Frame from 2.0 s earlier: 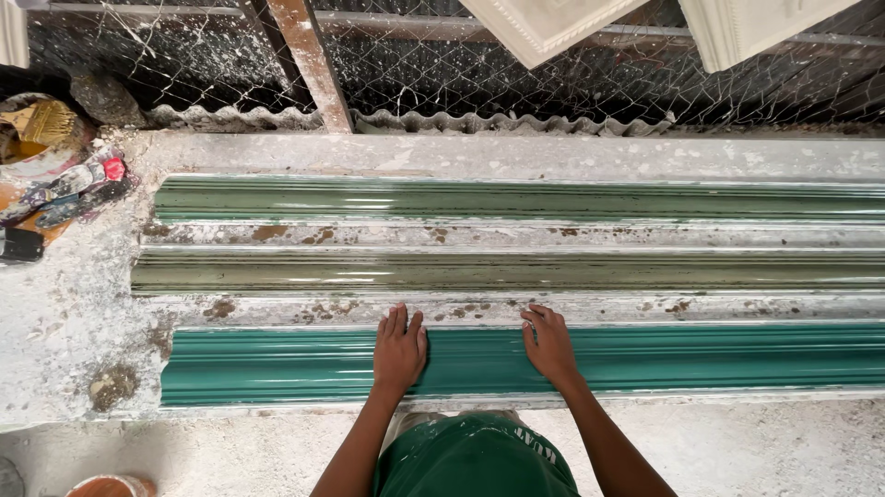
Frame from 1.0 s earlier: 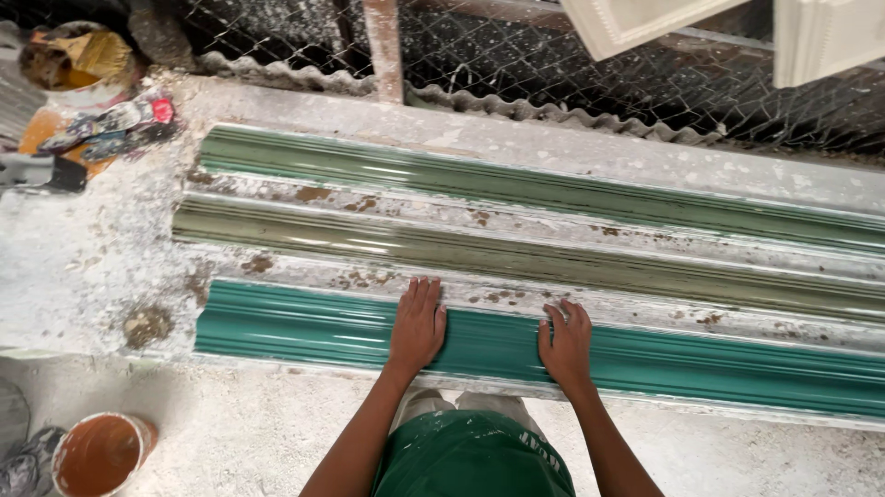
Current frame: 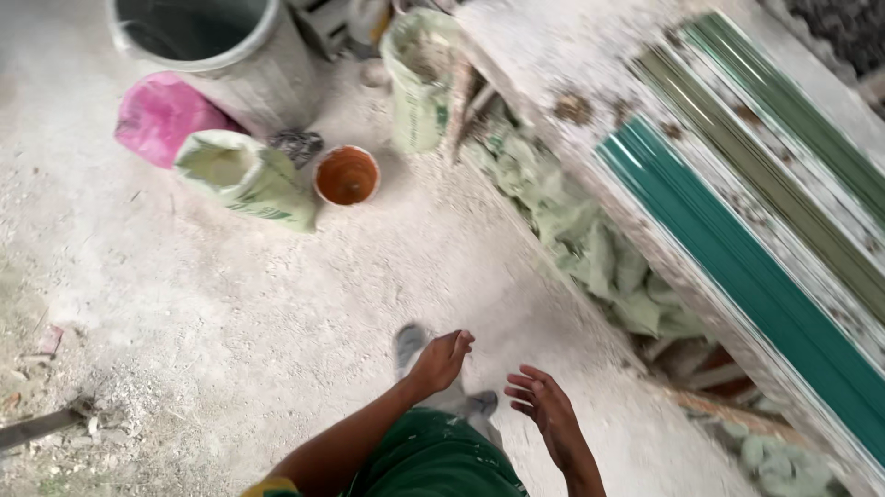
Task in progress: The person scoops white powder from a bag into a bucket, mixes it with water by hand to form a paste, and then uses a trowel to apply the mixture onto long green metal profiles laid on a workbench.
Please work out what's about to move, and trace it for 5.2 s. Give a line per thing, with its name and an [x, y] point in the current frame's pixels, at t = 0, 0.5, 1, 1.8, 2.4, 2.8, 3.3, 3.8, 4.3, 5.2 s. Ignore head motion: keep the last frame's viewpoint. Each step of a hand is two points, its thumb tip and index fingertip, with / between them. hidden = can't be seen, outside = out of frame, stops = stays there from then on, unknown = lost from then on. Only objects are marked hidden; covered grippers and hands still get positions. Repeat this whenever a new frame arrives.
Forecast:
open pale green powder bag with rolled rim: [242, 179] [242, 179] [242, 179] [242, 179] [242, 179] [246, 182] [243, 183] [244, 184] [267, 184] [269, 189]
left hand: [466, 331]/[471, 339] [203, 310]/[224, 305] [178, 219]/[189, 226] [243, 222]/[236, 218] [238, 220]/[224, 216] [250, 215]/[226, 213] [231, 204]/[208, 191] [227, 188]/[199, 180] [227, 165]/[201, 143] [230, 175]/[239, 161]
right hand: [538, 380]/[521, 370] [357, 317]/[361, 311] [259, 199]/[265, 202] [269, 217]/[280, 218] [286, 232]/[296, 236] [276, 229]/[286, 229] [245, 193]/[253, 187] [355, 170]/[364, 172] [377, 171]/[388, 179] [277, 202]/[280, 192]

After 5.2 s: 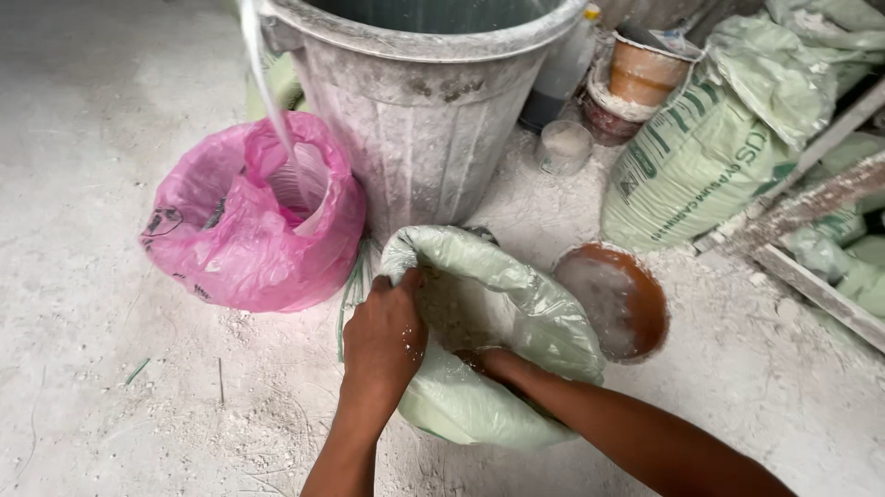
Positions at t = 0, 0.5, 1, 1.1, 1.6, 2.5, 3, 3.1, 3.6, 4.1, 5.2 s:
open pale green powder bag with rolled rim: [477, 335] [474, 335] [467, 338] [457, 340] [460, 337] [470, 332] [474, 335] [475, 335] [474, 339] [469, 335] [470, 309]
left hand: [402, 310]/[417, 277] [405, 291]/[413, 268] [384, 265]/[359, 255] [380, 260]/[351, 261] [388, 260]/[352, 260] [405, 283]/[414, 261] [395, 294]/[417, 258] [397, 294]/[414, 260] [416, 284]/[407, 260] [409, 254]/[399, 230] [395, 286]/[349, 234]
right hand: [436, 356]/[430, 333] [415, 335]/[410, 308] [436, 334]/[425, 307] [474, 312]/[463, 286] [588, 288]/[583, 281] [427, 311]/[423, 297] [448, 371]/[439, 356] [448, 363]/[438, 346] [430, 320]/[421, 295] [586, 269]/[582, 254] [545, 266]/[535, 259]

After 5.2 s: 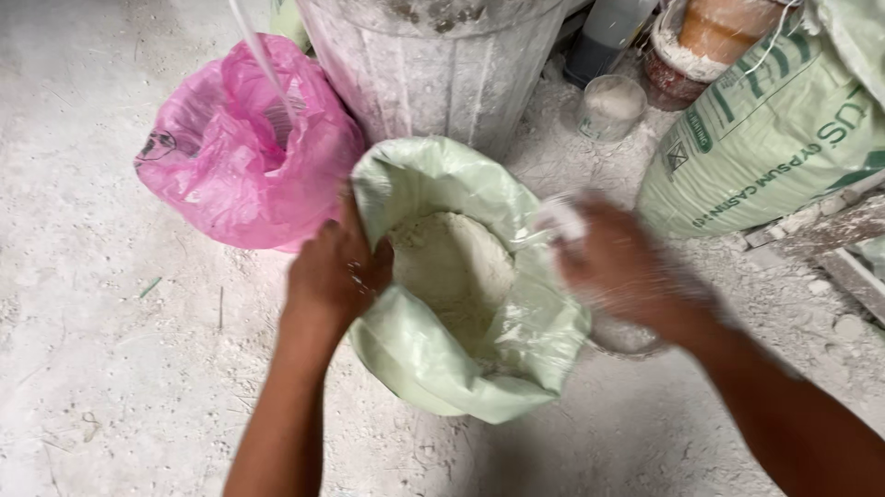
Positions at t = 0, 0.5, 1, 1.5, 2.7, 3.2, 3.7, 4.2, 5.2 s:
open pale green powder bag with rolled rim: [463, 280] [458, 300] [449, 296] [455, 303] [473, 304] [467, 301] [452, 303] [460, 305] [461, 308]
left hand: [383, 247]/[342, 186] [400, 263]/[415, 226] [393, 258]/[408, 220] [404, 261]/[401, 203] [516, 266]/[493, 226] [406, 233]/[376, 190] [385, 265]/[406, 224] [406, 263]/[416, 221] [450, 224]/[432, 205]
right hand: [551, 245]/[545, 236] [432, 327]/[430, 314] [431, 292]/[432, 278] [438, 292]/[438, 269] [623, 269]/[616, 260] [641, 256]/[638, 240] [421, 299]/[417, 275] [436, 326]/[431, 296] [630, 269]/[623, 258]

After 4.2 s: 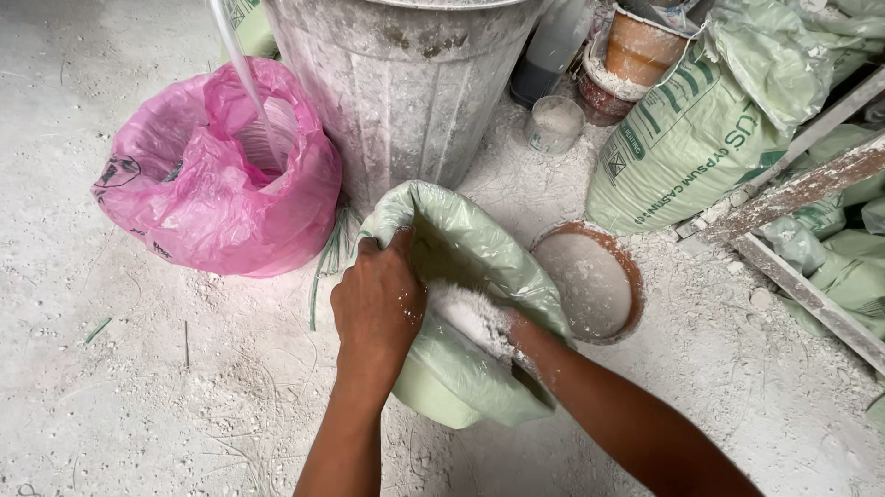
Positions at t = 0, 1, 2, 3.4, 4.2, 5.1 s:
open pale green powder bag with rolled rim: [456, 306] [424, 311] [449, 313] [426, 313] [440, 313] [454, 315]
left hand: [403, 271]/[407, 231] [445, 231]/[424, 214] [396, 277]/[378, 221] [400, 243]/[380, 210] [402, 243]/[392, 215] [412, 258]/[414, 230]
right hand: [426, 333]/[417, 305] [586, 266]/[578, 258] [405, 296]/[407, 278] [595, 254]/[585, 253] [565, 260]/[556, 246] [449, 331]/[444, 328]

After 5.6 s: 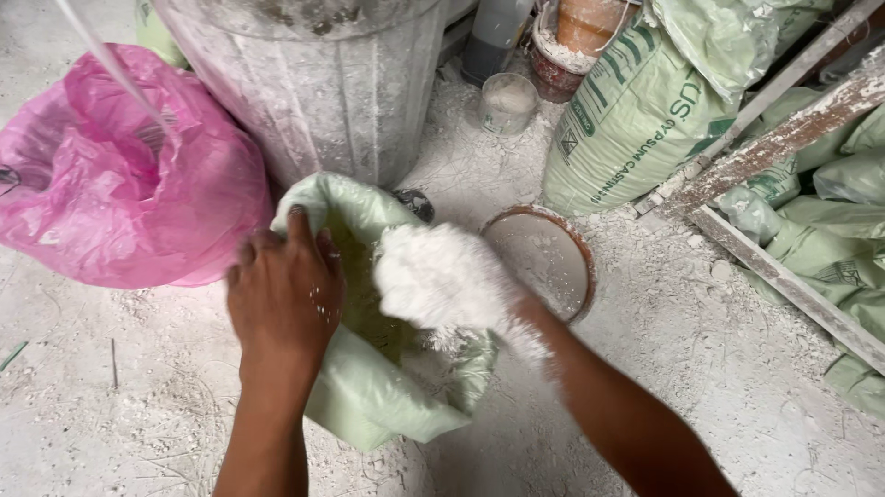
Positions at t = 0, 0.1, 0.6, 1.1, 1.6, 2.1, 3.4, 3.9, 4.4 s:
open pale green powder bag with rolled rim: [387, 312] [382, 316] [344, 307] [335, 289] [343, 284] [321, 280] [382, 306] [364, 296] [364, 296]
left hand: [322, 230]/[294, 209] [341, 248]/[311, 213] [451, 424]/[453, 390] [450, 388]/[450, 347] [457, 396]/[457, 347] [442, 396]/[428, 348] [335, 254]/[299, 208] [545, 437]/[551, 424] [485, 290]/[482, 293]
right hand: [410, 289]/[430, 291] [468, 278]/[487, 279] [556, 240]/[549, 246] [517, 268]/[517, 248] [527, 234]/[525, 228] [412, 263]/[389, 260] [343, 324]/[339, 294] [557, 235]/[552, 229] [550, 238]/[546, 241]

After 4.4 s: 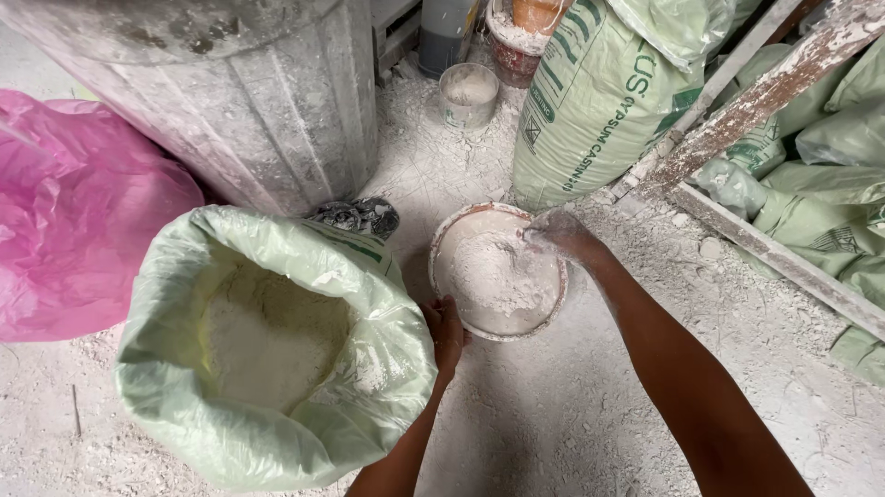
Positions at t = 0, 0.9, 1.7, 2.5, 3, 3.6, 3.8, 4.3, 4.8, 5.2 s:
small orange bucket: [498, 271] [529, 320] hidden outside outside outside outside outside hidden outside
left hand: [449, 295]/[448, 299] [473, 347]/[469, 359] outside outside outside outside outside outside outside outside
right hand: [516, 233]/[516, 235] [577, 296]/[575, 286] outside outside outside outside outside outside outside outside

